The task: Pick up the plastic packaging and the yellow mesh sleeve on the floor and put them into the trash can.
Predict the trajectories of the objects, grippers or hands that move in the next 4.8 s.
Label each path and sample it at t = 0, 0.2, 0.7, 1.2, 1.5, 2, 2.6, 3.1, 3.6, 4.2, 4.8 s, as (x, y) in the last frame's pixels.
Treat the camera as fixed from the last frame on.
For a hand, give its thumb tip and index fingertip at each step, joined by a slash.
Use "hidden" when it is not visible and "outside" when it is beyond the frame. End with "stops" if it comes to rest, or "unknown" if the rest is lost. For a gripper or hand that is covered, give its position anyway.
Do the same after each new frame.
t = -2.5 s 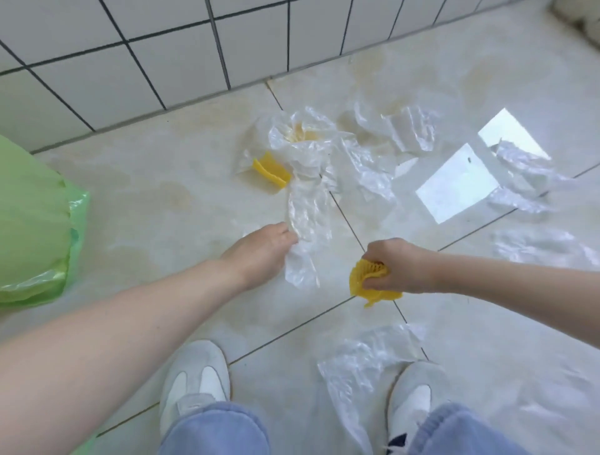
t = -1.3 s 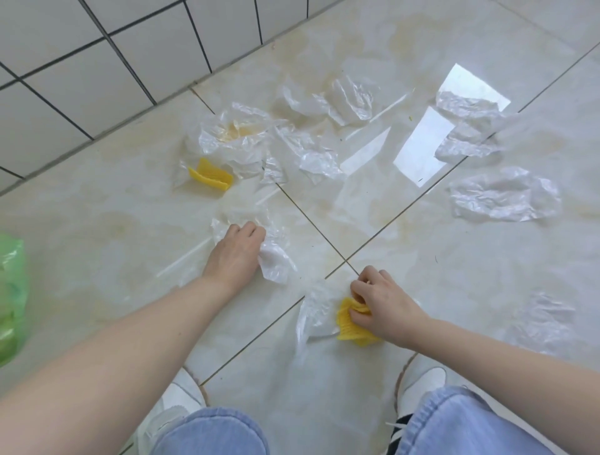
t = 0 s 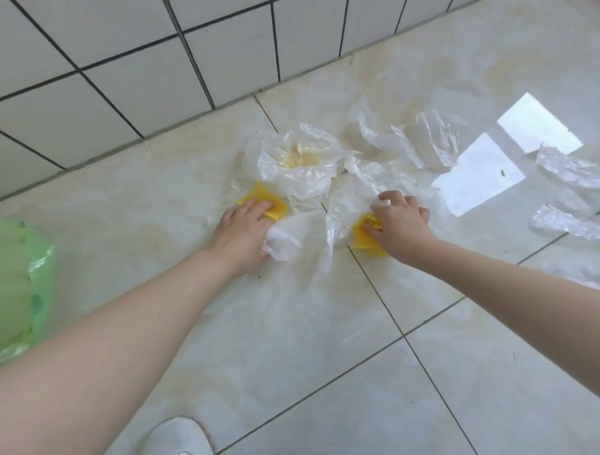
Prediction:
yellow mesh sleeve: (367, 236) (368, 237) (369, 272) (344, 216) (330, 193) (323, 170) (204, 225) outside outside outside outside
clear plastic wrapper: (284, 242) (283, 244) (257, 275) (253, 235) (262, 230) (240, 236) (111, 239) outside outside outside outside
clear plastic wrapper: (339, 225) (339, 228) (341, 267) (310, 216) (318, 209) (291, 172) (145, 230) outside outside outside outside
crumpled clear plastic bag: (296, 164) (296, 164) (296, 164) (296, 164) (292, 165) (282, 140) (163, 175) outside outside outside outside
clear plastic wrapper: (380, 180) (403, 200) (383, 217) (356, 241) (356, 241) (356, 241) hidden hidden hidden hidden hidden
left hand: (269, 243)/(275, 213) (257, 240)/(261, 227) (232, 268)/(237, 255) (242, 237)/(237, 224) (245, 234)/(244, 213) (215, 233)/(221, 224) (121, 252)/(112, 247) outside outside outside outside
right hand: (364, 222)/(371, 218) (368, 222)/(378, 222) (373, 260)/(358, 215) (346, 204)/(341, 203) (333, 186)/(308, 189) (324, 156)/(320, 151) (189, 205)/(193, 206) outside outside outside outside

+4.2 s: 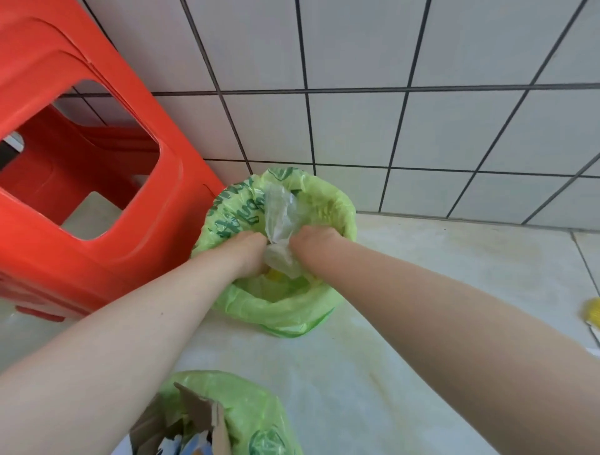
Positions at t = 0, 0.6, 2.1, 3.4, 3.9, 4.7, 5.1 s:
yellow mesh sleeve: (276, 275) (321, 265) hidden hidden hidden hidden hidden
clear plastic wrapper: (277, 255) (266, 269) hidden hidden hidden hidden hidden
clear plastic wrapper: (284, 249) (289, 260) hidden hidden hidden hidden hidden
left hand: (266, 262)/(265, 261) (271, 245)/(269, 216) outside outside outside outside outside
right hand: (311, 258)/(306, 252) (317, 233)/(306, 226) outside outside outside outside outside

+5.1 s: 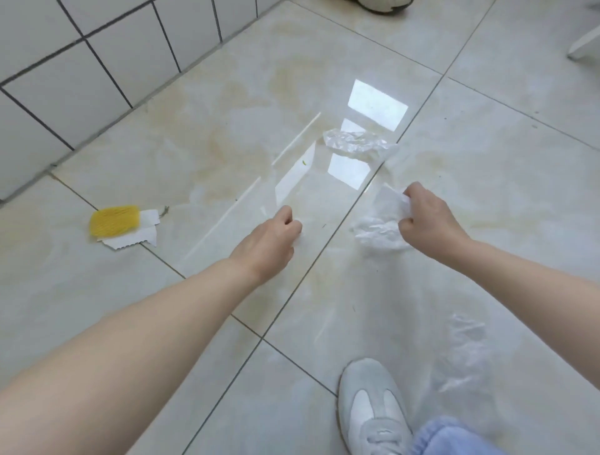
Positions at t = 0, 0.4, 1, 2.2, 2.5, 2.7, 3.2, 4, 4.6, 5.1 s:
yellow mesh sleeve: (114, 221) (114, 221) (114, 221) (114, 221) (114, 221) (65, 230) (50, 238) (8, 316) outside outside
clear plastic wrapper: (392, 204) (455, 320) (436, 274) hidden hidden hidden hidden hidden hidden hidden
clear plastic wrapper: (357, 143) (357, 143) (357, 143) (360, 143) (324, 144) (295, 156) (274, 176) (175, 216) (51, 267) outside
clear plastic wrapper: (380, 235) (380, 235) (395, 236) (196, 214) (139, 209) (130, 218) (101, 234) (51, 255) outside outside
clear plastic bag: (464, 366) (464, 366) (411, 316) (316, 177) (288, 173) (251, 185) (218, 230) (171, 270) outside hidden
left hand: (279, 241)/(284, 237) (342, 252)/(376, 240) (347, 258)/(372, 244) (198, 233)/(188, 214) (135, 217)/(127, 224) (128, 230)/(121, 229) (93, 255)/(86, 245) (43, 282)/(46, 272) outside outside
right hand: (415, 218)/(406, 206) (459, 356)/(465, 318) (440, 290)/(453, 288) (340, 174)/(349, 145) (308, 175)/(311, 149) (276, 184)/(277, 166) (237, 213)/(231, 203) (210, 241)/(196, 239) (49, 304)/(38, 303) outside

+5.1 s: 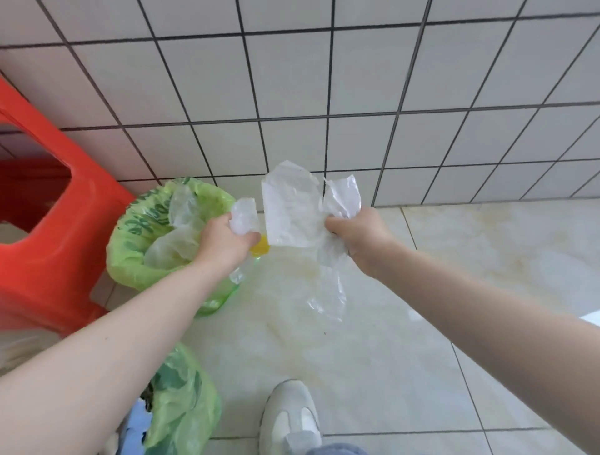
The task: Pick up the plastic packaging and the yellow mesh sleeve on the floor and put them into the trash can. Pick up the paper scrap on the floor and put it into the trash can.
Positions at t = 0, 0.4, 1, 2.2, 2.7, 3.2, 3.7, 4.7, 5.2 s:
yellow mesh sleeve: (260, 245) (178, 211) hidden hidden hidden hidden hidden hidden hidden
clear plastic wrapper: (342, 199) (270, 162) hidden hidden hidden hidden hidden hidden hidden
clear plastic wrapper: (244, 218) (162, 186) hidden hidden hidden hidden hidden hidden hidden
clear plastic bag: (293, 206) (221, 166) (176, 209) (193, 235) (175, 237) stops
white paper scrap: (404, 285) (404, 285) (404, 285) (404, 285) (404, 285) (404, 285) (403, 295) (137, 366) outside
left hand: (258, 232)/(248, 225) (179, 194)/(168, 201) (177, 243)/(146, 212) (188, 243)/(180, 213) (307, 249)/(314, 245) (385, 279)/(383, 273) (383, 292)/(387, 280) (56, 377)/(36, 371) outside
right hand: (329, 226)/(325, 219) (255, 189)/(254, 185) (203, 212)/(186, 189) (209, 232)/(210, 207) (383, 249)/(376, 239) (426, 296)/(440, 286) (430, 298)/(429, 292) (184, 303)/(177, 306) outside

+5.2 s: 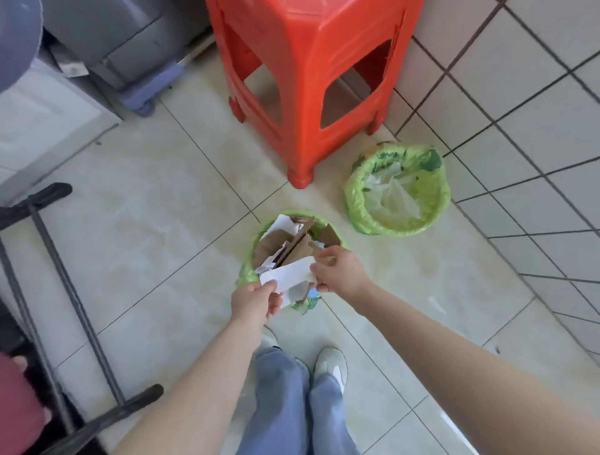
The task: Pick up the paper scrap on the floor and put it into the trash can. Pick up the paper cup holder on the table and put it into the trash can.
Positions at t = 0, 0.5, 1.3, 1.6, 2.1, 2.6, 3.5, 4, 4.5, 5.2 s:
white paper scrap: (288, 276) (286, 251) (279, 250) (282, 238) stops
left hand: (276, 286)/(273, 288) (266, 255)/(274, 265) (247, 263)/(251, 263) (208, 291)/(218, 289) outside unknown
right hand: (317, 268)/(316, 260) (291, 229)/(289, 228) (292, 239)/(283, 228) (262, 247)/(249, 233) outside unknown

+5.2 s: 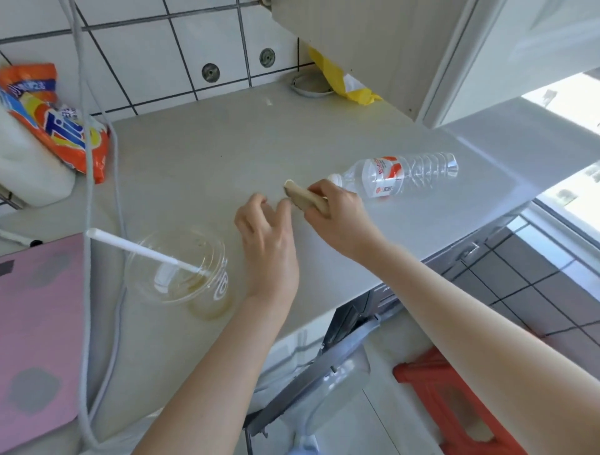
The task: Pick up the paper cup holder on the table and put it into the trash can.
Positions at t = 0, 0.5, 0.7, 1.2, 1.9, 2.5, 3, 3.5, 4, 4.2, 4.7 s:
brown paper cup holder: (262, 214) (368, 271) (475, 362) outside outside outside outside outside outside outside outside
brown paper cup holder: (306, 197) (466, 301) (560, 404) outside outside outside outside outside outside stops
left hand: (264, 242)/(281, 205) (379, 296)/(365, 245) (496, 381)/(484, 333) outside outside outside outside outside outside outside outside
right hand: (311, 205)/(309, 195) (483, 315)/(471, 302) outside/(597, 442) outside outside outside outside outside outside outside outside

